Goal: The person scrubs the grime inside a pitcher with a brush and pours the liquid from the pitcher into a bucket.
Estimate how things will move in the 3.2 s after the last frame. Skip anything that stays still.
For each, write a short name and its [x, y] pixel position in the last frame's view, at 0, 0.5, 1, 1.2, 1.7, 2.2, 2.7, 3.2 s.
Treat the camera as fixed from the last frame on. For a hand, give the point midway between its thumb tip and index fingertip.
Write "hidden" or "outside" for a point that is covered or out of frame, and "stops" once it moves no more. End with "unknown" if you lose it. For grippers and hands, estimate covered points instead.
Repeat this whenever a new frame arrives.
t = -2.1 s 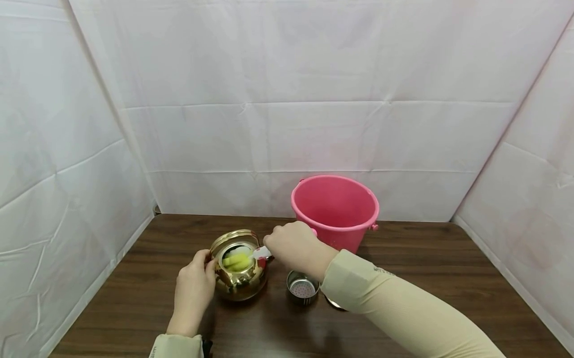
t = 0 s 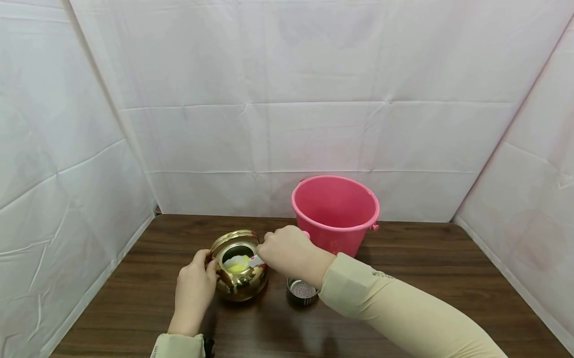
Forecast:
scrub brush with yellow head and pink-white handle: [256, 261] [260, 257] [260, 252] [259, 250] [255, 250] [251, 257] [256, 261] [261, 257]

